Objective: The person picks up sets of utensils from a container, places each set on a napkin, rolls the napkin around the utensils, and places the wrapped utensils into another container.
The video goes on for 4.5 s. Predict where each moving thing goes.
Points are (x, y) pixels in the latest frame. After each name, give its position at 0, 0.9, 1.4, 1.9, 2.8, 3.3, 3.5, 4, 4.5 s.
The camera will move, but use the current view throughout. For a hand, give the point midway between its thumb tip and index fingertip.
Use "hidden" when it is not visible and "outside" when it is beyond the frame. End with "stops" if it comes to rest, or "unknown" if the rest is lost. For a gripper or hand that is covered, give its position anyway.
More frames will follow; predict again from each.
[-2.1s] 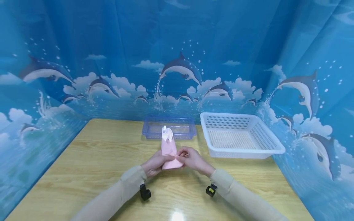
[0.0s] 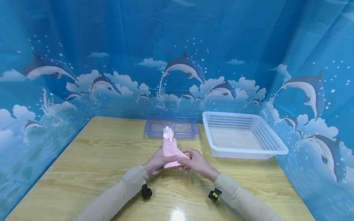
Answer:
left hand: (176, 154) (177, 153) (176, 151) (174, 147) (175, 147) (179, 147) (179, 147) (180, 145) (181, 144)
right hand: (177, 160) (177, 157) (178, 156) (180, 153) (177, 152) (179, 150) (179, 149) (181, 149) (174, 157)

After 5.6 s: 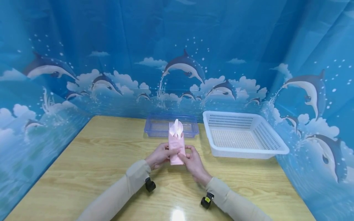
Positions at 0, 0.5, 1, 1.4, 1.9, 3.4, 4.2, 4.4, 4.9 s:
pink napkin with white plastic cutlery: (176, 143) (175, 141) (175, 141) (176, 142) (179, 143) (175, 140) (176, 140) (178, 140) (191, 131)
right hand: (180, 151) (181, 148) (184, 146) (182, 146) (182, 143) (181, 156) (180, 152) (182, 152) (194, 143)

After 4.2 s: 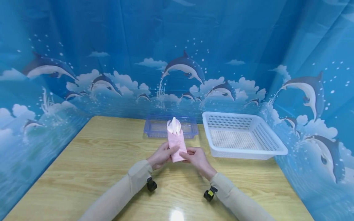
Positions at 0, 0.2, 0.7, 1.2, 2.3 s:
pink napkin with white plastic cutlery: (176, 141) (177, 140) (190, 132) (206, 123) (218, 132)
left hand: (179, 146) (180, 146) (181, 145) (173, 145) (152, 142)
right hand: (180, 153) (181, 152) (193, 144) (208, 135) (222, 142)

